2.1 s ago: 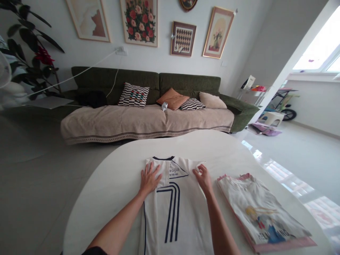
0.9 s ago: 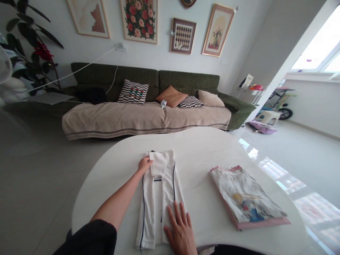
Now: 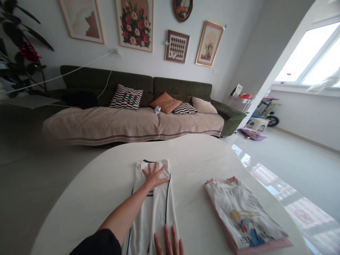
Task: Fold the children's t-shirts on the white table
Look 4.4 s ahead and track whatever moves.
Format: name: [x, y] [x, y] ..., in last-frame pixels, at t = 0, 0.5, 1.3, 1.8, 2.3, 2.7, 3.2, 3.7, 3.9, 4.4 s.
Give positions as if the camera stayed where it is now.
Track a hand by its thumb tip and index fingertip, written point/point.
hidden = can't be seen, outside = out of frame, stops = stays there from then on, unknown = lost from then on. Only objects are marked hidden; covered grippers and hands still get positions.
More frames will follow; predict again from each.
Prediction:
white number 7 jersey with navy trim: [152, 209] [152, 209] [152, 209] [156, 252] [157, 219] [155, 220] stops
left hand: [169, 179]/[164, 168] [170, 172]/[164, 162] outside outside [139, 199]/[138, 192] [138, 197]/[135, 187] [150, 219]/[144, 199] [139, 200]/[137, 192] [139, 193]/[138, 194] [136, 194]/[135, 192]

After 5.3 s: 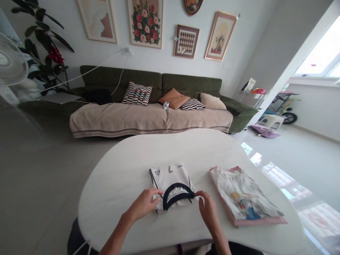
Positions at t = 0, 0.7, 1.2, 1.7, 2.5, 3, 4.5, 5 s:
white number 7 jersey with navy trim: [172, 186] [172, 184] [173, 191] [172, 192] [175, 194] stops
left hand: [159, 198]/[166, 194] [162, 192]/[166, 187] [174, 203]/[179, 199] [167, 195]/[169, 183] [165, 195]/[169, 182] [165, 195]/[169, 182] [170, 197]/[168, 181] [158, 188]/[158, 180]
right hand: [200, 200]/[194, 196] [174, 203]/[173, 204] [184, 187]/[178, 180] [180, 184]/[178, 180] [174, 175]/[174, 174] [173, 177]/[175, 174] [182, 172]/[180, 168] [193, 193]/[199, 187]

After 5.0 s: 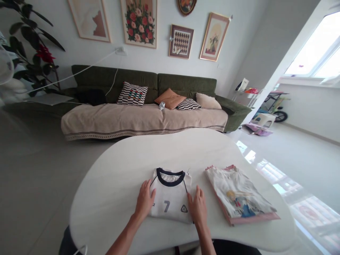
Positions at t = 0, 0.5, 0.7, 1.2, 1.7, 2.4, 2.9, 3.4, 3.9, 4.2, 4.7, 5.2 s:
white number 7 jersey with navy trim: [171, 195] [182, 193] [218, 179] [238, 188] [240, 190] [239, 193] [216, 187] hidden hidden hidden hidden hidden
stack of folded pink and white t-shirts: [239, 193] [239, 193] [239, 193] [239, 193] [239, 193] [245, 208] [239, 193] [178, 185] [118, 178] stops
white t-shirt with pink print: hidden hidden hidden hidden hidden hidden hidden [176, 182] [120, 174] [116, 173] [154, 170] [185, 192]
left hand: [154, 190]/[154, 181] [172, 192]/[171, 186] [205, 180]/[199, 169] [231, 200]/[228, 200] [240, 199]/[232, 178] [214, 219]/[211, 207] unknown
right hand: [189, 193]/[196, 186] [199, 190]/[200, 190] [237, 178]/[236, 175] [262, 193]/[259, 191] [241, 183]/[237, 174] [267, 199]/[263, 204] [239, 179]/[233, 172] [192, 195]/[194, 187] [143, 184]/[141, 176] [161, 201]/[158, 200] [178, 194]/[175, 191] unknown

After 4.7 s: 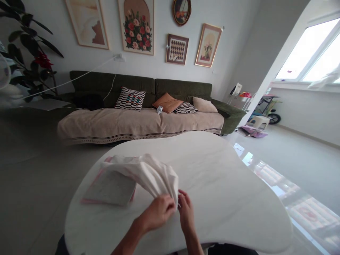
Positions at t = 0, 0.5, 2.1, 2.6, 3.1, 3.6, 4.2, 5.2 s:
white t-shirt with pink print: [151, 175] [182, 196] [195, 177] [199, 149] [188, 181] [188, 182] [190, 189] [212, 189]
left hand: [162, 195]/[165, 198] [171, 210]/[175, 205] [132, 136]/[130, 141] [143, 112]/[145, 113] [156, 197]/[157, 199] [152, 201]/[155, 194] [144, 221]/[150, 219] [154, 142]/[156, 140]

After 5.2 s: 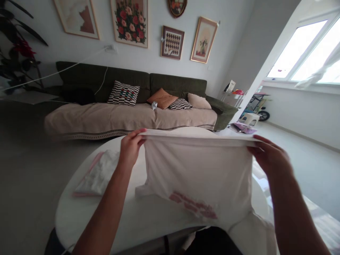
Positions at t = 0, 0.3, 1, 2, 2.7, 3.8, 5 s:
white t-shirt with pink print: [198, 177] [188, 127] [185, 184] hidden [179, 186] [182, 187] [182, 187]
left hand: [144, 134]/[147, 132] [137, 107]/[141, 103] [149, 211]/[148, 211] [169, 176]/[167, 166] [169, 176]/[167, 166] unknown

